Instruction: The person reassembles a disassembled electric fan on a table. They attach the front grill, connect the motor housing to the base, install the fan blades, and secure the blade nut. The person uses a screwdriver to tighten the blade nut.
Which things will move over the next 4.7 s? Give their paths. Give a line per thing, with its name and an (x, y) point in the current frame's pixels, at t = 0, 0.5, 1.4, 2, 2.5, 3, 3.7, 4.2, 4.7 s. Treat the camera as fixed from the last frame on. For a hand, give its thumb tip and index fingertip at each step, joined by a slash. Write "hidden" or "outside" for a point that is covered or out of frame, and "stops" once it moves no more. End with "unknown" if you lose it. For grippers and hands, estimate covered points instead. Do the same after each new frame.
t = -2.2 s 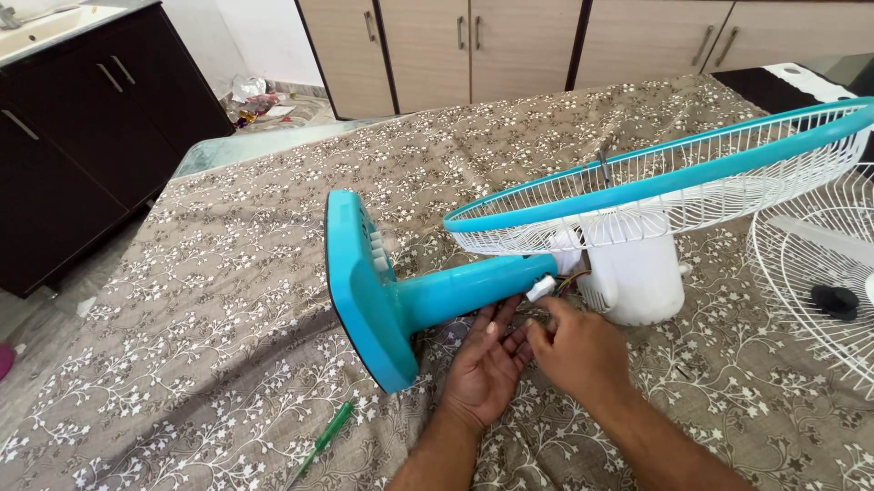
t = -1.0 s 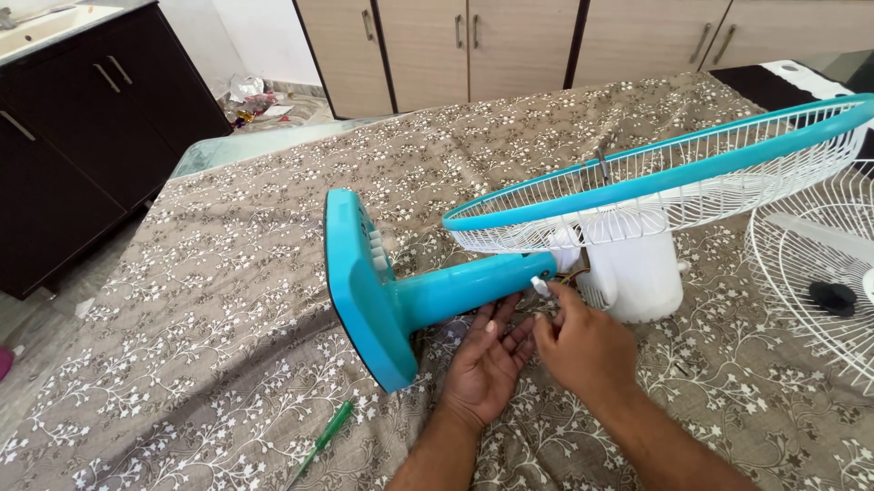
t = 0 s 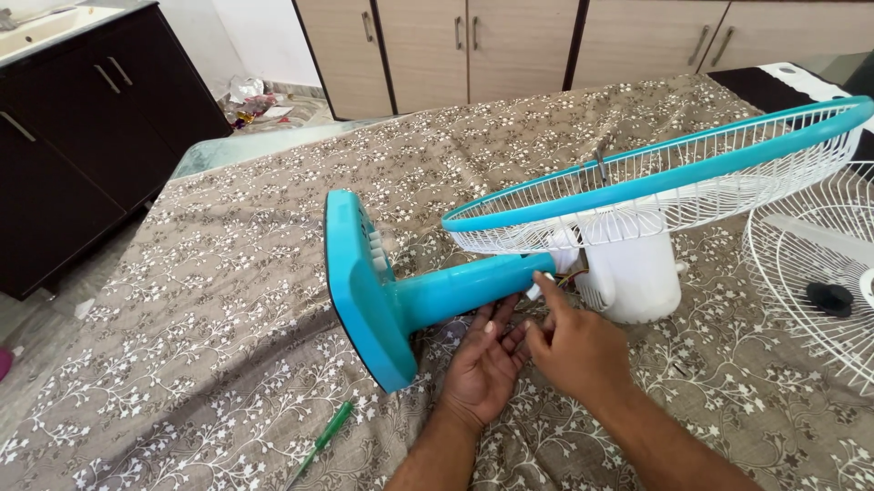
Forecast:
left hand: (490, 327)/(499, 290) (495, 364)/(488, 349) (421, 350)/(401, 347) (420, 351)/(400, 353) (419, 354)/(399, 347) stops
right hand: (532, 330)/(540, 278) (530, 325)/(529, 280) (556, 280)/(552, 311) (543, 301)/(533, 315) (531, 292)/(545, 282) (550, 278)/(529, 302) (555, 273)/(542, 309) (548, 284)/(550, 318) (538, 281)/(562, 290)

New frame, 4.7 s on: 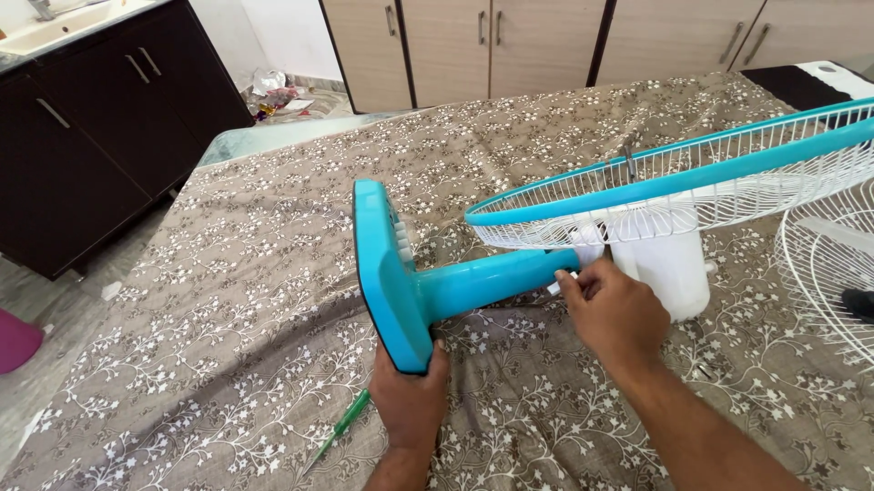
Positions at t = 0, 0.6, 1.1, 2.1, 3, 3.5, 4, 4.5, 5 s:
turquoise table fan body with rear grill: (589, 245) (590, 246) (583, 239) (583, 239) (598, 244) (625, 240) (626, 247) (636, 254) (635, 261)
left hand: (439, 343)/(415, 335) (441, 344)/(413, 331) (388, 392)/(356, 341) (335, 309)/(341, 298) (386, 258)/(404, 253) (394, 319)/(435, 311) (435, 404)/(456, 375) (435, 317)/(447, 323) (504, 268)/(522, 287)
right hand: (559, 277)/(583, 287) (561, 293)/(577, 318) (563, 349)/(571, 342) (591, 314)/(620, 294) (572, 326)/(646, 270) (630, 322)/(687, 251) (649, 315)/(684, 257) (650, 349)/(653, 333) outside/(628, 436)

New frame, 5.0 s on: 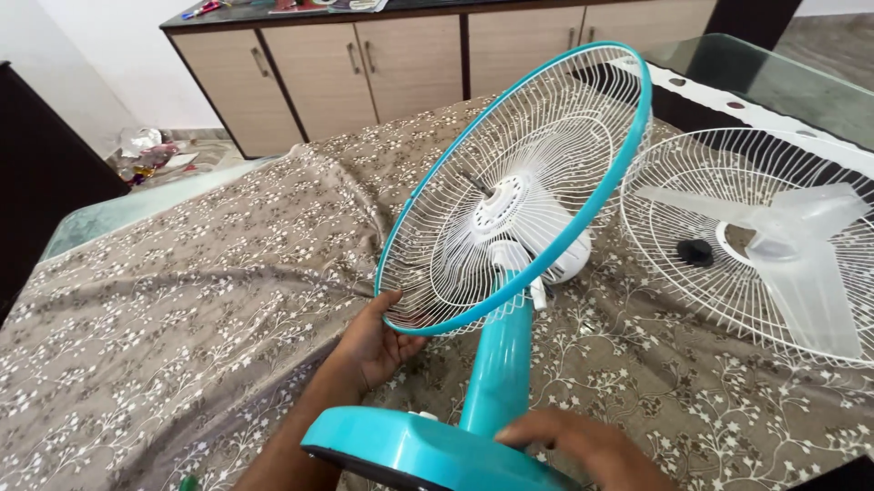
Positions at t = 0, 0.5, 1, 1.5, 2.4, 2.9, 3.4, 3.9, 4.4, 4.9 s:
turquoise table fan body with rear grill: (509, 259) (509, 251) (405, 231) (332, 267) (336, 269) (343, 271) (356, 267) (365, 256) (375, 243) (372, 240)
left hand: (396, 292)/(417, 306) (400, 308)/(421, 306) (340, 344)/(362, 323) (324, 392)/(335, 367) (188, 422)/(193, 426) (194, 355)/(202, 360) (185, 356)/(195, 362) (212, 387)/(233, 385) (280, 407)/(283, 401) (233, 414)/(262, 398)
right hand: (532, 489)/(520, 426) (545, 480)/(531, 438) (582, 422)/(549, 368) (532, 329)/(491, 281) (561, 335)/(557, 314) (461, 398)/(542, 297) (514, 364)/(552, 274) (556, 305)/(572, 237) (554, 255)/(598, 210) (566, 281)/(582, 266)

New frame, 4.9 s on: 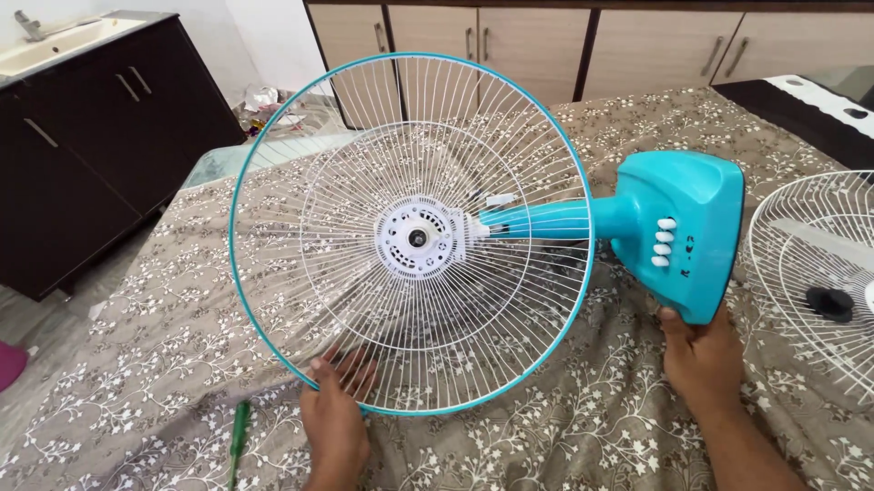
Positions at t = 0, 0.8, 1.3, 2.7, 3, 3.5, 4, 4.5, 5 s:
translucent three-blade fan propeller: (844, 251) (844, 251) outside (527, 265) (449, 248) (404, 217) (412, 234) stops
left hand: (317, 360)/(340, 352) (377, 364)/(296, 354) (592, 424)/(585, 383) (387, 366)/(298, 345) (334, 341)/(289, 303) (245, 297)/(245, 254) (288, 327)/(271, 295) (308, 332)/(285, 302) (319, 333)/(282, 298)
right hand: (665, 309)/(685, 298) (654, 341)/(667, 318) outside (568, 343)/(578, 267) (523, 332)/(503, 282) (483, 300)/(463, 254) (483, 310)/(456, 261) (473, 299)/(430, 249) (478, 280)/(419, 249)

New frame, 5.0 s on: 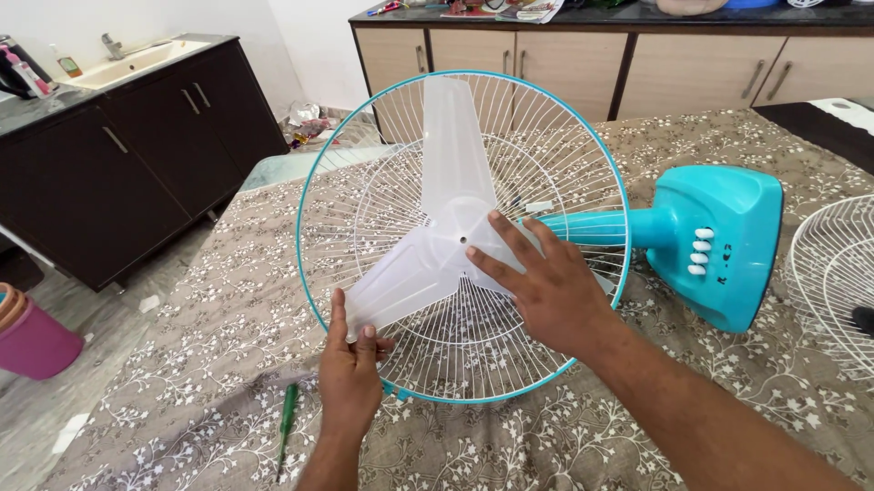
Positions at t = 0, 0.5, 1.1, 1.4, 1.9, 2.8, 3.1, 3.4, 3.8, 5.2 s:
black round blade nut: (864, 321) (864, 321) (864, 321) (864, 321) (864, 321) (864, 321) (864, 321) (863, 323) (865, 329) (525, 284)
left hand: (369, 329)/(336, 294) (366, 338)/(323, 315) (369, 342)/(315, 332) (443, 355)/(404, 306) (465, 358)/(434, 308) (654, 427)/(662, 368) (695, 443)/(673, 377) (699, 443)/(673, 386) (693, 438)/(669, 385) (484, 344)/(482, 327)
right hand: (524, 286)/(470, 252) (531, 288)/(474, 256) (440, 418)/(429, 358) (470, 383)/(463, 320) (479, 390)/(467, 322) (737, 355)/(751, 342) (851, 320)/(873, 310) (833, 343)/(846, 308) (863, 340)/(862, 316) (526, 305)/(529, 272)

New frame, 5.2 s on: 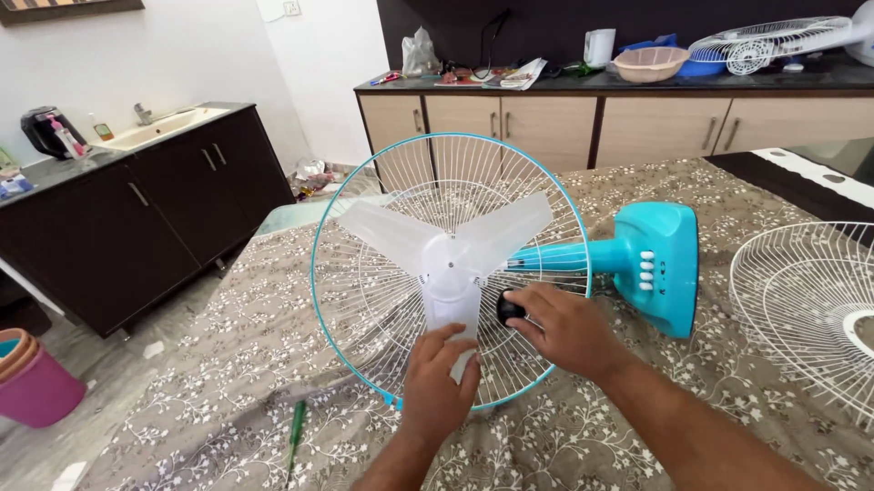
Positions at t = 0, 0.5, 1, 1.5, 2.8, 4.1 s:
turquoise table fan body with rear grill: (503, 262) (503, 262) (503, 262) (503, 262) (508, 267) (522, 269)
black round blade nut: (509, 308) (496, 275) (458, 269) (445, 270) (447, 277) (447, 277)
left hand: (475, 359)/(472, 344) (470, 327)/(430, 283) (488, 342)/(423, 288) (487, 351)/(421, 293) (323, 346)/(356, 334) (337, 387)/(373, 378)
right hand: (509, 324)/(510, 295) (497, 293)/(500, 265) (462, 290)/(463, 259) (457, 283)/(440, 264) (584, 305)/(567, 300) (606, 298)/(587, 295)

